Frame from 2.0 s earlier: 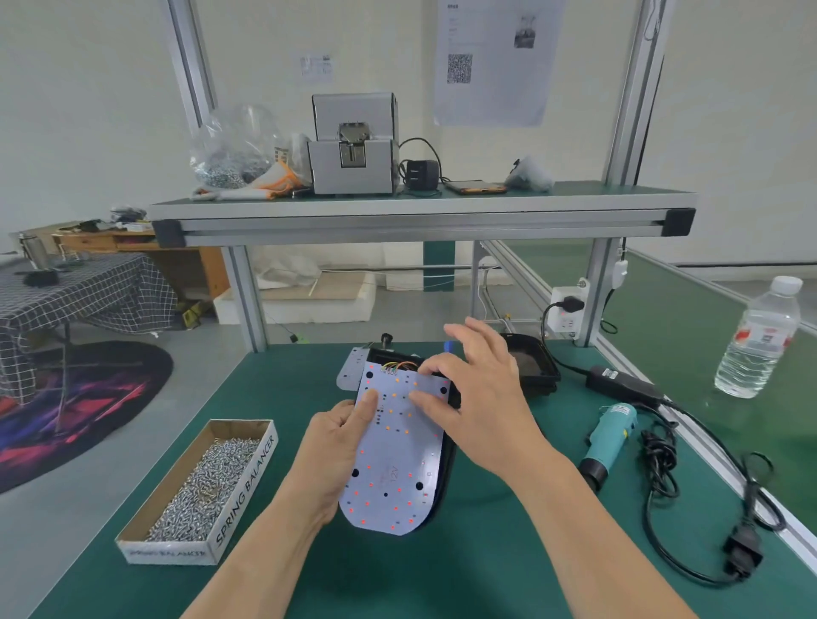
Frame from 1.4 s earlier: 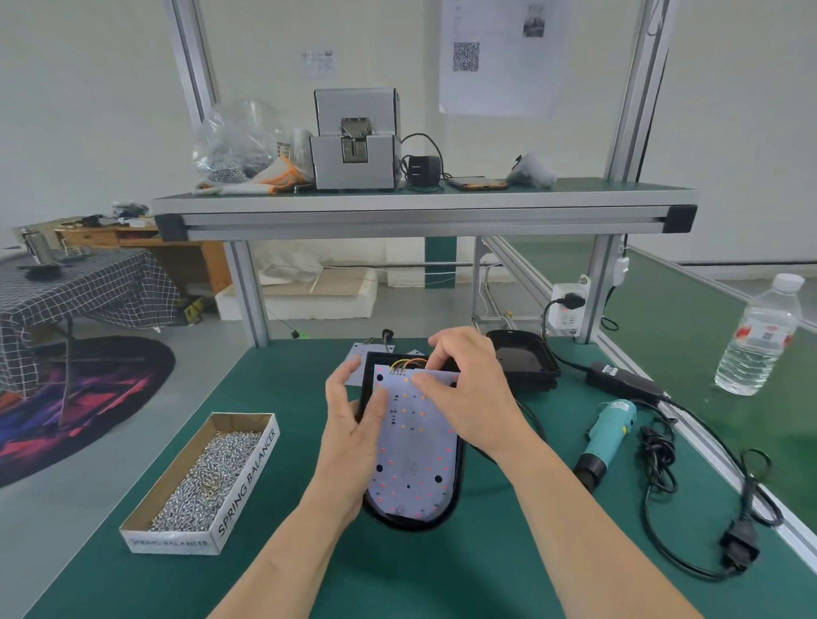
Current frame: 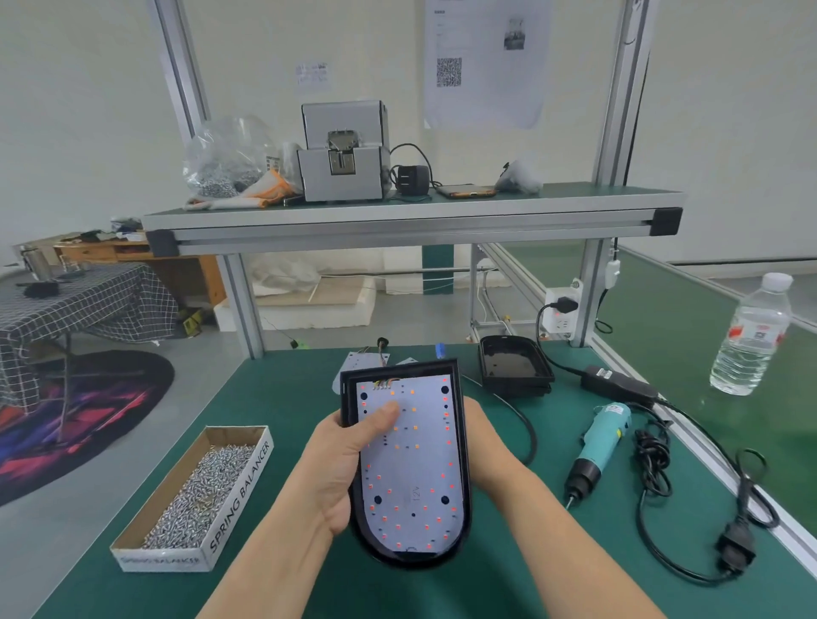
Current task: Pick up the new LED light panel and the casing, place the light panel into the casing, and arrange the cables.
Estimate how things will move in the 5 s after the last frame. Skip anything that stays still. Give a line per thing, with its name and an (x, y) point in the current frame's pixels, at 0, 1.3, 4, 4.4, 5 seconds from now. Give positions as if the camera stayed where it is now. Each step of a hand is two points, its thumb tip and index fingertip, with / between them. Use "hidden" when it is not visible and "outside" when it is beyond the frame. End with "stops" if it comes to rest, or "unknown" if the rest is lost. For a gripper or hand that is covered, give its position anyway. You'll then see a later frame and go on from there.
white LED light panel with cable: (408, 462) (378, 471) hidden hidden (383, 483)
black lamp casing: (407, 463) (372, 466) hidden hidden (390, 474)
left hand: (400, 412)/(402, 408) (353, 448)/(352, 420) unknown
right hand: (420, 425)/(422, 432) (426, 443)/(415, 435) (399, 412)/(405, 427) (403, 402)/(406, 400) (426, 414)/(413, 385)

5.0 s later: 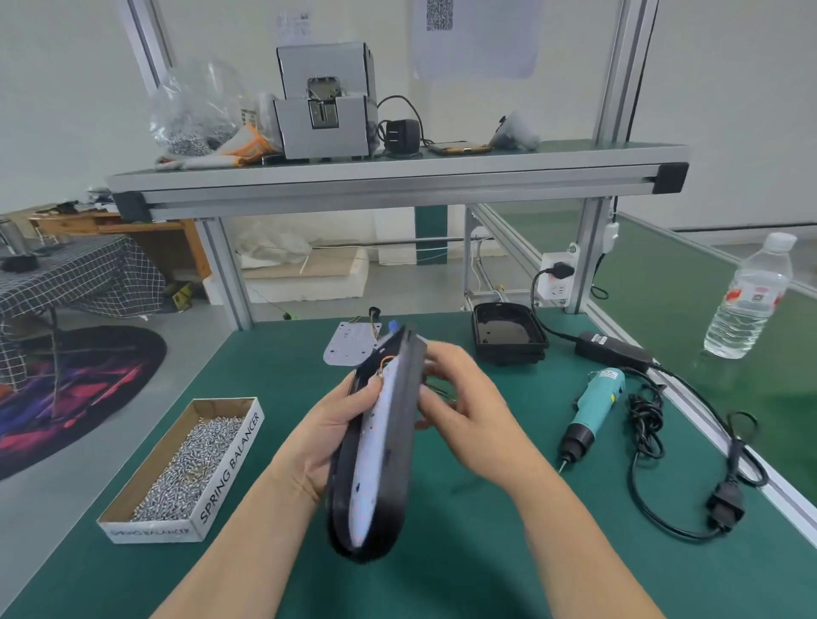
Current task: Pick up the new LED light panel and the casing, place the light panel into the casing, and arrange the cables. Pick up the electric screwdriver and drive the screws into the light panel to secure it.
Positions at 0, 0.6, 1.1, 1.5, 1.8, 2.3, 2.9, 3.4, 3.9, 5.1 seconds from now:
white LED light panel with cable: (371, 453) (418, 455) (419, 456) (425, 463) (429, 456) (432, 455) (411, 459) stops
black lamp casing: (379, 444) (418, 453) (419, 456) (428, 463) (432, 455) (434, 454) (410, 459) stops
teal electric screwdriver: (591, 412) (591, 412) (591, 412) (591, 412) (591, 412) (591, 412) (591, 412) (591, 410) (582, 383) (526, 332)
few small silver screws: hidden hidden hidden hidden hidden hidden hidden (361, 406) (386, 408) (410, 410)
left hand: (389, 381)/(406, 370) (422, 395)/(410, 376) (407, 399)/(399, 384) (222, 401)/(238, 399) (220, 453)/(235, 447) (225, 432)/(211, 444) (248, 389)/(250, 389) (367, 396)/(364, 398) (392, 406)/(391, 405) (416, 406)/(415, 423)
right hand: (417, 383)/(403, 353) (436, 403)/(429, 385) (431, 404)/(430, 395) (441, 417)/(438, 414) (446, 414)/(445, 415) (447, 416)/(447, 415) (423, 414)/(445, 403) (572, 409)/(616, 395) (556, 385)/(555, 378) (500, 300)/(513, 315)

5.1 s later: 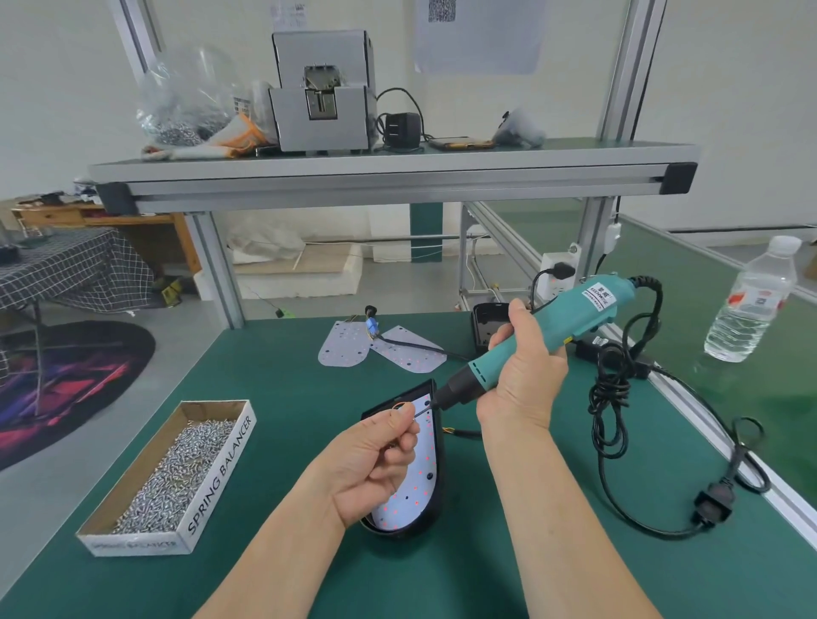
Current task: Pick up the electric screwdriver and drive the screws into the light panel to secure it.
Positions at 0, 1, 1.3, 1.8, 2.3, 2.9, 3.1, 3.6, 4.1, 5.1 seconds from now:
white LED light panel with cable: (411, 466) (411, 466) (402, 462) (425, 474) (424, 475) (425, 475) (426, 477) (425, 474) (421, 472) (417, 472)
black lamp casing: (410, 463) (410, 463) (402, 461) (427, 473) (426, 475) (427, 474) (427, 476) (426, 473) (421, 471) (416, 470)
teal electric screwdriver: (536, 337) (541, 335) (543, 317) (513, 325) (508, 334) (491, 333) (504, 335) (525, 349) (544, 336) (556, 402)
few small silver screws: (411, 416) hidden hidden hidden hidden hidden hidden hidden hidden (405, 462)
left hand: (417, 412)/(416, 431) (394, 391)/(399, 422) (395, 434)/(342, 447) (420, 440)/(386, 436) (421, 445)/(397, 444) (421, 440)/(391, 437) (421, 443)/(398, 442) (421, 444)/(398, 445) (417, 432)/(386, 450) (399, 467)/(413, 458)
right hand: (506, 302)/(520, 318) (506, 303)/(519, 321) (508, 293)/(522, 312) (484, 312)/(492, 331) (477, 323)/(487, 340) (462, 324)/(476, 344) (471, 327)/(484, 346) (492, 329)/(500, 346) (503, 309)/(510, 332) (529, 354)/(537, 374)

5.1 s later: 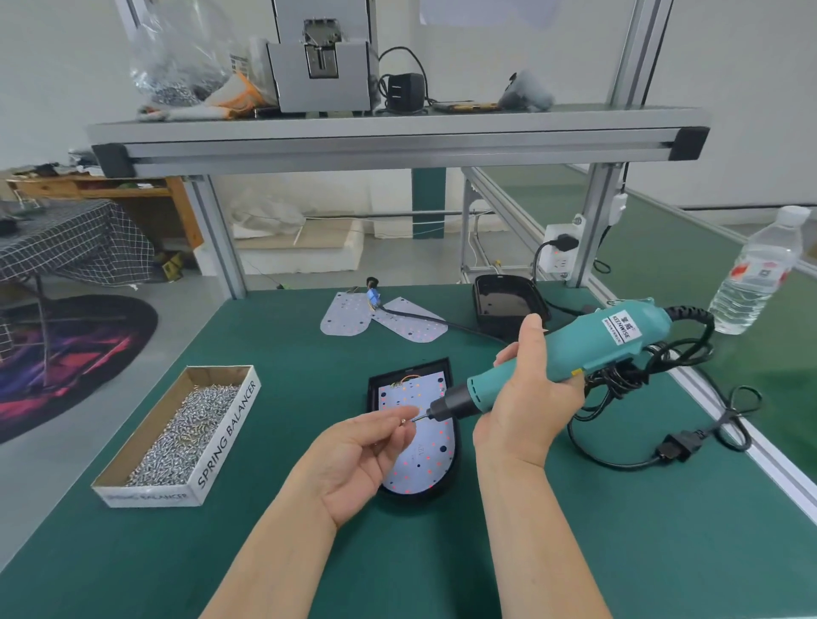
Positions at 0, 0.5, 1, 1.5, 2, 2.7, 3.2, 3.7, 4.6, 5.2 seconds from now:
black lamp casing: (416, 431) (416, 431) (416, 431) (416, 431) (416, 431) (416, 431) (431, 433) (432, 434) (431, 435) (420, 434)
teal electric screwdriver: (555, 360) (559, 363) (560, 363) (567, 361) (564, 355) (567, 328) (507, 343) (503, 351) (481, 351) (525, 334)
left hand: (400, 427)/(414, 418) (410, 437)/(418, 427) (412, 434)/(411, 425) (416, 428)/(419, 419) (417, 430)/(414, 421) (378, 415)/(388, 417) (419, 426)/(389, 429) (419, 427)/(405, 426) (418, 428)/(403, 428) (348, 432)/(358, 421)
right hand: (530, 316)/(538, 337) (533, 321)/(538, 341) (533, 321)/(537, 341) (544, 319)/(550, 345) (537, 311)/(539, 328) (530, 289)/(533, 310) (468, 322)/(478, 349) (465, 332)/(477, 361) (443, 341)/(468, 372) (497, 302)/(504, 327)

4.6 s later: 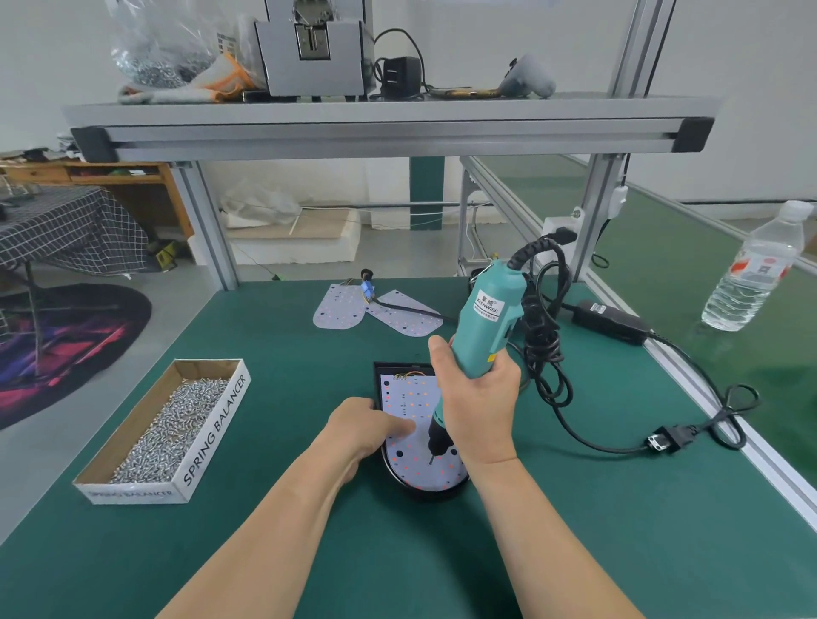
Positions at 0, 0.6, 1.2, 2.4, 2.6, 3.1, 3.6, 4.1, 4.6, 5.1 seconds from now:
teal electric screwdriver: (475, 347) (520, 331) (493, 309) (485, 314) (487, 312) (502, 305) (458, 281) (436, 286) (423, 289) (455, 278)
left hand: (410, 424)/(395, 423) (339, 428)/(349, 417) (361, 417)/(373, 407) (377, 413)/(382, 413) (382, 413)/(388, 411) (348, 376)/(351, 404) (412, 411)/(395, 414) (410, 412)/(406, 408) stops
right hand: (436, 337)/(461, 369) (491, 297)/(498, 323) (482, 266)/(483, 289) (470, 276)/(475, 295) (471, 277)/(475, 296) (490, 268)/(491, 293) (434, 258)/(443, 282) (410, 270)/(423, 293) (390, 277)/(412, 304) (421, 258)/(431, 291)

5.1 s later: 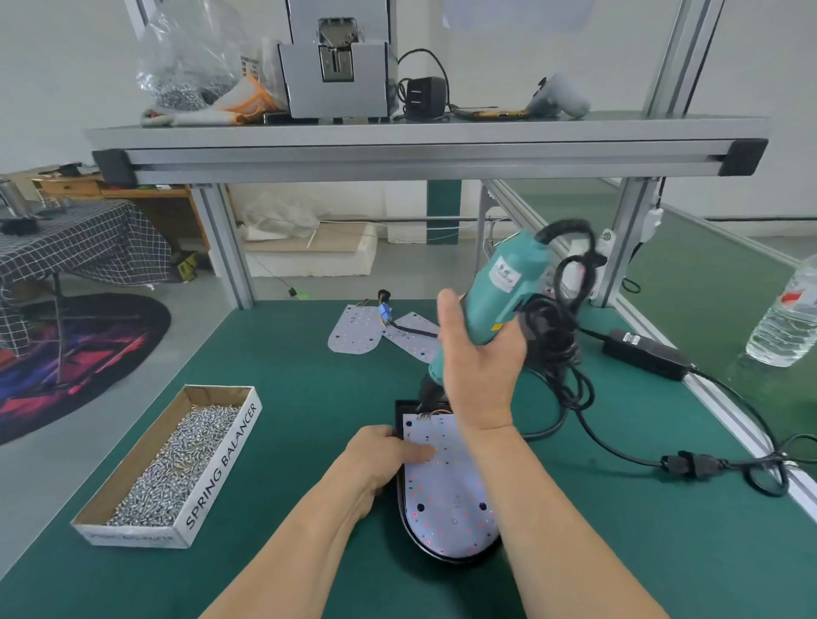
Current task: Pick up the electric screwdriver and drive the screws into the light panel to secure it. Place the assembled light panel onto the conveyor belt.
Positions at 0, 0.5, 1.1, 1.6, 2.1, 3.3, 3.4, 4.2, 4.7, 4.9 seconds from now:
white LED light panel with cable: (447, 485) (449, 483) (438, 441) (438, 438) (435, 439) hidden hidden hidden hidden hidden
black lamp casing: (447, 484) (451, 482) (436, 441) (435, 438) (432, 439) hidden hidden hidden outside hidden
teal electric screwdriver: (485, 316) (639, 410) (628, 420) stops
left hand: (432, 458)/(426, 448) (428, 458)/(426, 453) (392, 414)/(385, 450) stops
right hand: (446, 291)/(457, 326) (613, 391)/(651, 394) (453, 346)/(447, 315) (466, 347)/(466, 335) (442, 422)/(470, 428) unknown

